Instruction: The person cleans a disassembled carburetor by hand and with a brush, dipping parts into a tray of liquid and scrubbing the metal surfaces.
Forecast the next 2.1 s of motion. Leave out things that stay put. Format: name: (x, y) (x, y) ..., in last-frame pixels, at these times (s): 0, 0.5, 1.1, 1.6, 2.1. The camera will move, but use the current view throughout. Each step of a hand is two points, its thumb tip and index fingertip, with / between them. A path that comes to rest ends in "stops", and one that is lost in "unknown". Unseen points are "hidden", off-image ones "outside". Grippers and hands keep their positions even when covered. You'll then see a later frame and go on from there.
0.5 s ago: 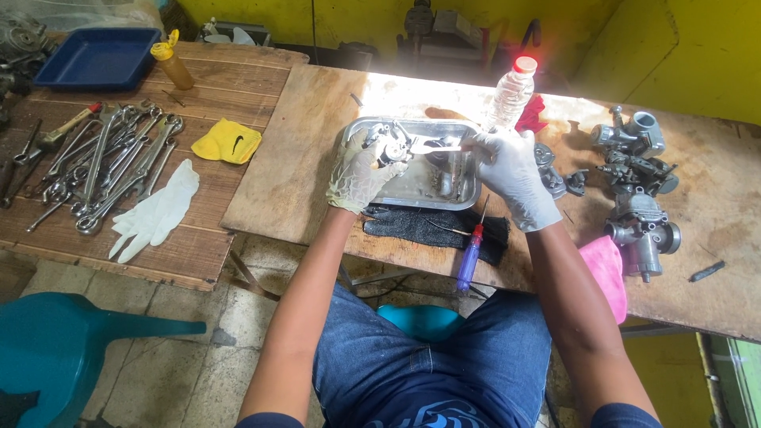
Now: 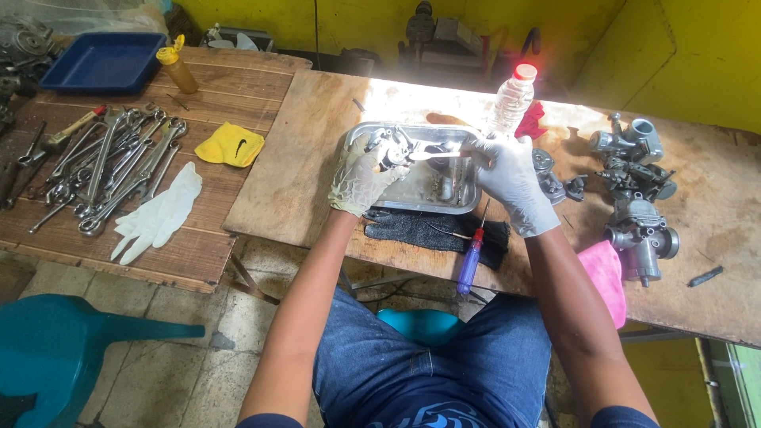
small pale-handled brush: (442, 153) (431, 147) (430, 159) (423, 166) (425, 164)
right hand: (480, 157)/(462, 158) (453, 151)/(443, 156) (466, 162)/(452, 161) (455, 162)/(441, 166) (460, 166)/(445, 163)

